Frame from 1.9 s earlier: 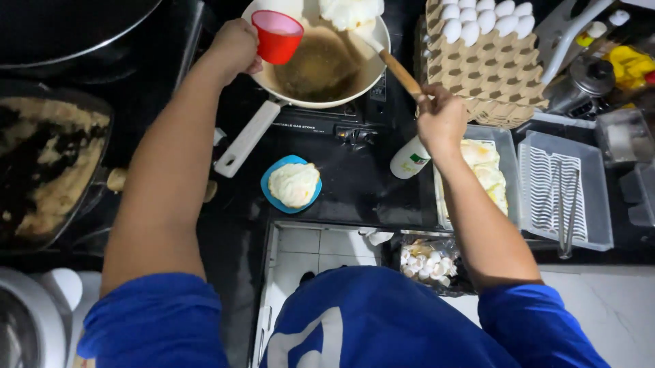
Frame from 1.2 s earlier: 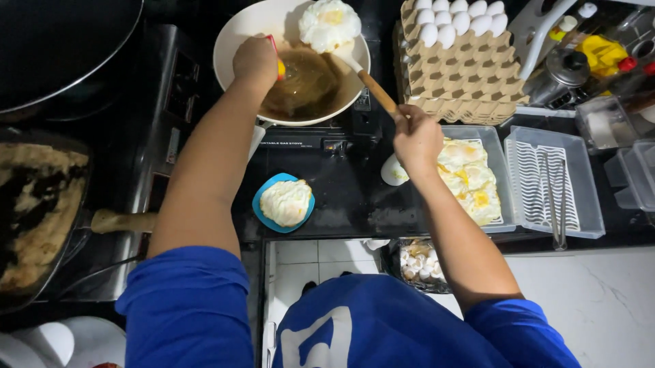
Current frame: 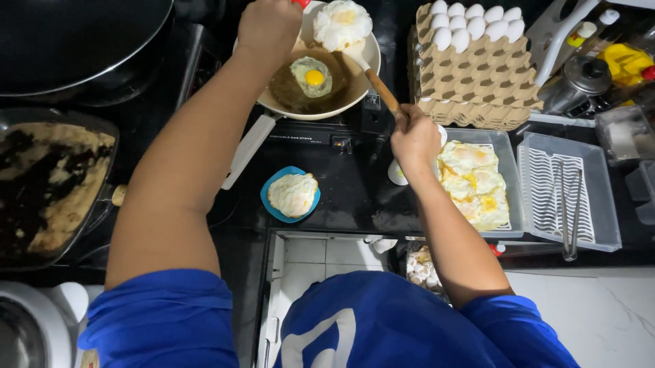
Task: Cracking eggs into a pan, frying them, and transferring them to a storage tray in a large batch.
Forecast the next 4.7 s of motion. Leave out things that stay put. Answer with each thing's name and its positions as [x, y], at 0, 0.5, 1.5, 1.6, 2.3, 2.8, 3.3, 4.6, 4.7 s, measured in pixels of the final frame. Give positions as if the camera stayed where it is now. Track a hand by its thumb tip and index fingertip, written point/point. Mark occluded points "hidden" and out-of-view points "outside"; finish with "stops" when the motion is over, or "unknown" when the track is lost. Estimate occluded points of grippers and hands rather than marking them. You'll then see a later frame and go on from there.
red plastic cup: [301, 4] outside outside outside [283, 25] [284, 78] [344, 203] [355, 194] [354, 193]
wooden-handled spatula: [374, 79] [376, 78] [379, 77] [378, 77] [369, 89] [375, 105] [430, 96] [575, 185] [588, 183]
fried egg: [342, 26] [346, 22] [349, 20] [349, 21] [337, 22] [310, 40] hidden [486, 160] [486, 160]
left hand: [272, 26]/[282, 27] [277, 10]/[289, 23] [280, 10]/[283, 11] [286, 0]/[275, 6] unknown
right hand: [402, 113]/[401, 108] [403, 114]/[401, 107] [404, 115]/[403, 107] [403, 115]/[402, 108] [387, 123]/[386, 111] [387, 128]/[380, 117] [453, 132]/[444, 115] [618, 219]/[611, 210] [640, 224]/[627, 213]

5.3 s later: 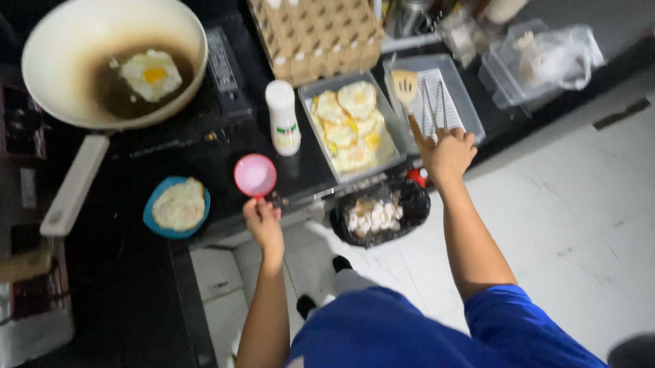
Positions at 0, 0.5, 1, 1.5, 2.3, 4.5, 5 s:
red plastic cup: [255, 176] [253, 194] [252, 199] [255, 191] stops
wooden-handled spatula: [413, 121] [419, 126] [424, 133] [424, 133] [417, 126] [150, 19] [216, 48]
white egg: hidden outside outside [364, 91] [279, 346] [267, 361] outside
left hand: [259, 200]/[260, 198] [258, 217]/[255, 217] [258, 224]/[258, 224] [334, 218]/[296, 201] [298, 339]/[269, 323] [281, 343]/[249, 357] [274, 363]/outside
right hand: [425, 135]/[434, 131] [284, 13]/outside [298, 17]/outside [372, 107]/[353, 84] [417, 138]/[428, 129] outside [270, 22]/[273, 26]

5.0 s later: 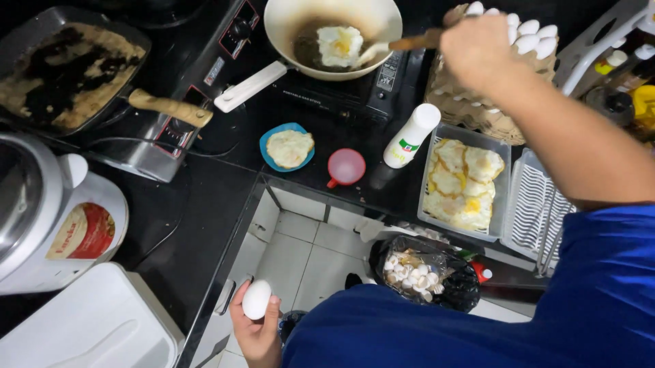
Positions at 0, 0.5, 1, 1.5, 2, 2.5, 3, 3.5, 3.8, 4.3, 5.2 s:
wooden-handled spatula: [401, 45] [362, 63] [387, 54] [365, 69] [356, 71] [365, 83] stops
fried egg: [340, 46] [333, 40] [325, 50] [326, 48] [320, 47] hidden hidden hidden hidden hidden hidden
white egg: [257, 300] [240, 315] [245, 314] [253, 307] [274, 279] [372, 241] [386, 182] [388, 180] [389, 177] [385, 162] [363, 158]
left hand: [273, 296]/[248, 284] [256, 313]/[234, 298] [259, 313]/[239, 296] [267, 307]/[245, 290] [290, 281]/[271, 262] [374, 253]/[363, 219] [346, 222]/[339, 205] [342, 189]/[339, 169] [344, 185]/[343, 178] [353, 185]/[349, 171] [363, 169]/[365, 146]
right hand: [459, 47]/[458, 52] [390, 88]/[381, 73] [432, 87]/[418, 58] [398, 105]/[380, 69] [375, 97]/[375, 70] [374, 253]/[361, 227] [380, 189]/[393, 176] [382, 188]/[396, 175] [382, 187]/[396, 174] [378, 166]/[389, 158] [359, 167]/[359, 148]

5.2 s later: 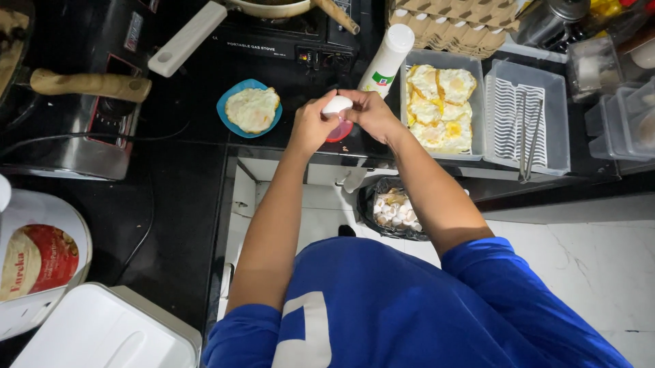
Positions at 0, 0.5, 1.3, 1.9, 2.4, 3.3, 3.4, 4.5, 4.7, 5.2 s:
white egg: [337, 105] [334, 106] [333, 106] [332, 105] [335, 106] [316, 114] [321, 106] [431, 206] hidden hidden
white cloth: [353, 180] [353, 180] [353, 180] [353, 180] [353, 180] [353, 180] [353, 180] [353, 180] [353, 180] [352, 199]
left hand: [339, 117]/[336, 92] [332, 115]/[331, 93] [330, 115]/[332, 98] [320, 121]/[330, 99] [327, 117]/[336, 97] [314, 119]/[309, 96] [318, 116]/[310, 93] [425, 220]/[434, 185] [394, 222]/[398, 207] [351, 203]/[343, 196]
right hand: [336, 116]/[331, 94] [335, 114]/[332, 94] [338, 112]/[333, 98] [347, 111]/[335, 98] [349, 103]/[342, 95] [333, 117]/[338, 113] [339, 106]/[345, 105] [441, 206]/[437, 208] [437, 221]/[442, 221] [355, 192]/[361, 189]

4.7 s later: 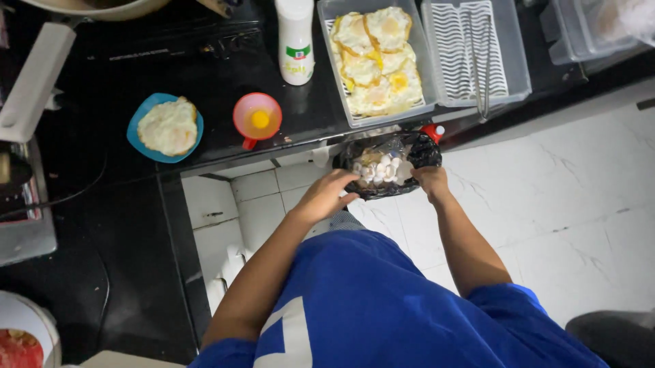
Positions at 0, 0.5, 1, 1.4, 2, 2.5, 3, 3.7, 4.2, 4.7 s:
red plastic cup: [257, 117] [257, 117] [257, 117] [257, 117] [257, 117] [257, 117] [263, 116] [278, 124] [286, 127] [288, 123]
white seasoning bottle with green label: [296, 39] [296, 39] [296, 39] [296, 39] [296, 39] [296, 39] [301, 53] [330, 59] [334, 64] [361, 27]
white cloth: [320, 157] [318, 172] [294, 203] [220, 248] [133, 263] [86, 276] [95, 278] stops
left hand: [355, 193]/[356, 175] [315, 178]/[307, 172] [302, 199]/[279, 184] [231, 242]/[207, 233] [135, 250]/[110, 258] [115, 250]/[66, 257] [257, 136]/[250, 131] [275, 152]/[280, 146] [278, 156]/[285, 156] [279, 152]/[287, 153]
right hand: [408, 170]/[414, 168] [321, 162]/[327, 157] [307, 202]/[300, 201] [220, 224]/[225, 217] [176, 249]/[168, 227] [304, 64]/[340, 31] [286, 56]/[305, 20] [318, 62]/[282, 55] [313, 64]/[276, 74] [353, 35]/[289, 21]

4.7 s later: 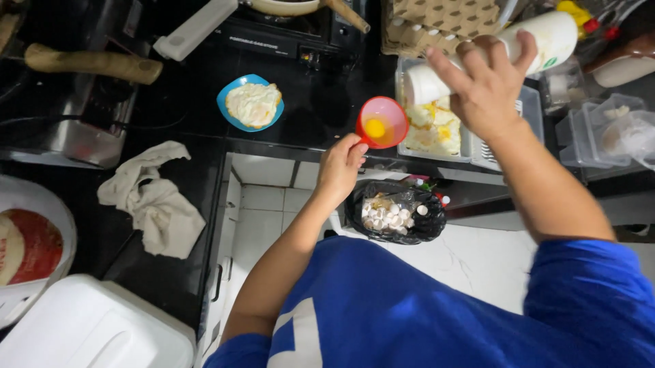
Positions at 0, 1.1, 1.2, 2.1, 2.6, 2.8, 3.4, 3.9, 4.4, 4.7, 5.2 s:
red plastic cup: [382, 123] [275, 83] [257, 63] outside outside outside outside outside outside outside outside
wooden-handled spatula: [344, 11] [344, 11] [344, 11] outside stops
white seasoning bottle with green label: [491, 58] [382, 89] [393, 84] stops
left hand: [363, 144]/[366, 149] [257, 116]/[265, 118] [236, 100]/[249, 105] outside outside outside outside outside outside outside outside
right hand: [468, 69]/[435, 42] [369, 89]/[401, 70] [384, 85]/[429, 64] [345, 28]/[341, 2] [428, 94]/[431, 74] [432, 124]/[431, 112] [461, 137]/[454, 128] [469, 139]/[459, 132] [454, 142]/[447, 136] [451, 146]/[443, 137] [446, 151]/[438, 142]

